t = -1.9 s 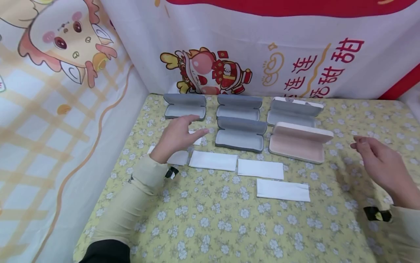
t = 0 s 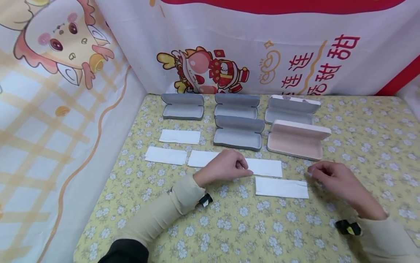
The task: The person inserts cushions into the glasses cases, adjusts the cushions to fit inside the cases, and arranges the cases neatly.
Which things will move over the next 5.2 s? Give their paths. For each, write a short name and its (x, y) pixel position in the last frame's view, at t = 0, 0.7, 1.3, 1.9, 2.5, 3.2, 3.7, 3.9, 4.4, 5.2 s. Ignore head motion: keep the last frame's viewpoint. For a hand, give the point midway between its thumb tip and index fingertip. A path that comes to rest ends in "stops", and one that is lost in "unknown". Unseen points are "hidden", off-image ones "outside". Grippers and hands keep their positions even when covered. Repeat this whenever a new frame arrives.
white folded cloth cushion: (282, 188) (282, 188) (282, 188) (282, 188) (283, 188) (283, 183) (286, 175) (287, 172) (291, 161) (295, 152)
left hand: (247, 174) (254, 182) (251, 182) (252, 184) (255, 181) (258, 178) (259, 172) (260, 166) (265, 156) (269, 148)
right hand: (304, 169) (299, 177) (297, 182) (297, 185) (300, 185) (300, 179) (305, 175) (307, 171) (310, 161) (313, 153)

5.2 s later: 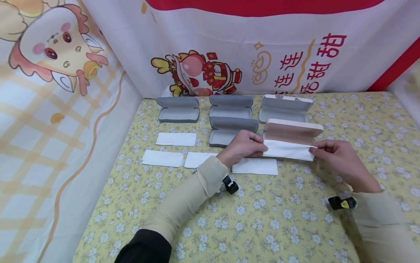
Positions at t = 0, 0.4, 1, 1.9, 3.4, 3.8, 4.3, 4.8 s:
left hand: (263, 147) (264, 142) (265, 139) (260, 140) (261, 133) (261, 130) (262, 129) (264, 134)
right hand: (306, 149) (308, 146) (308, 143) (307, 143) (317, 135) (313, 135) stops

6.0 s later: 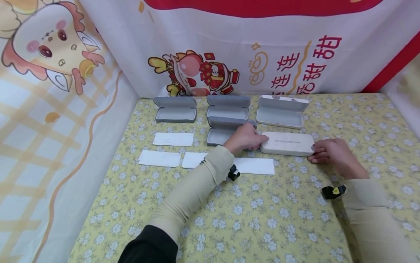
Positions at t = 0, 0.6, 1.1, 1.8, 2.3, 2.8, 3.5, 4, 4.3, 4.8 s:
left hand: (259, 143) (259, 143) (251, 145) (244, 152) (236, 155) (232, 159) (228, 161) (230, 162) (232, 159) (233, 157)
right hand: (307, 144) (309, 144) (312, 148) (301, 154) (283, 157) (271, 161) (267, 163) (268, 164) (269, 164) (270, 156)

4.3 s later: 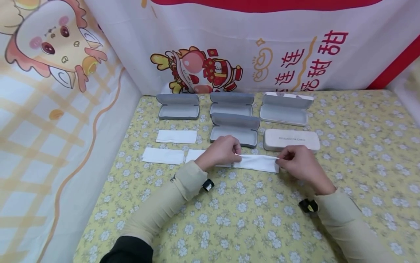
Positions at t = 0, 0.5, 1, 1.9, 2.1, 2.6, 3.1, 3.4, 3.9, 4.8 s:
white folded cloth cushion: (256, 163) (258, 158) (254, 153) (241, 140) (237, 138) (232, 133) stops
left hand: (236, 157) (237, 155) (233, 146) (221, 134) (218, 132) (213, 127) (213, 129) (214, 130) (215, 130) (207, 120)
right hand: (274, 161) (274, 154) (271, 150) (258, 138) (254, 136) (248, 132) (248, 132) (246, 132) (249, 136) (256, 126)

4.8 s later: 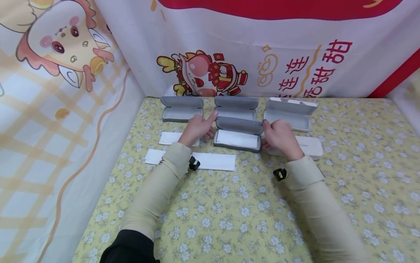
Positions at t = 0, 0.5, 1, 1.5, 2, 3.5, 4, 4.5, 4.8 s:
left hand: (212, 123) (215, 124) (215, 128) (212, 138) (213, 141) (193, 152) (193, 157) (193, 155) (197, 151)
right hand: (260, 130) (258, 129) (255, 133) (254, 145) (254, 142) (230, 156) stops

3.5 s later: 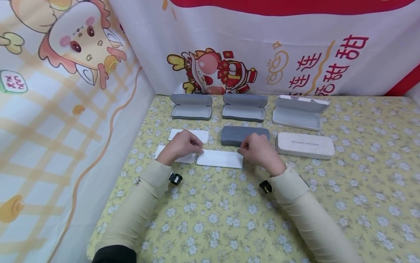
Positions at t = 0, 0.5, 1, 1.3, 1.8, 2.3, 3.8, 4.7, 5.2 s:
white folded cloth cushion: (220, 159) (219, 159) (220, 159) (223, 155) (233, 149) (254, 140) (297, 120) stops
left hand: (201, 149) (201, 154) (201, 152) (205, 149) (214, 142) (236, 132) (275, 112) (281, 111) (279, 111)
right hand: (238, 154) (240, 156) (236, 157) (238, 155) (251, 146) (272, 140) (316, 119) (318, 118) (313, 119)

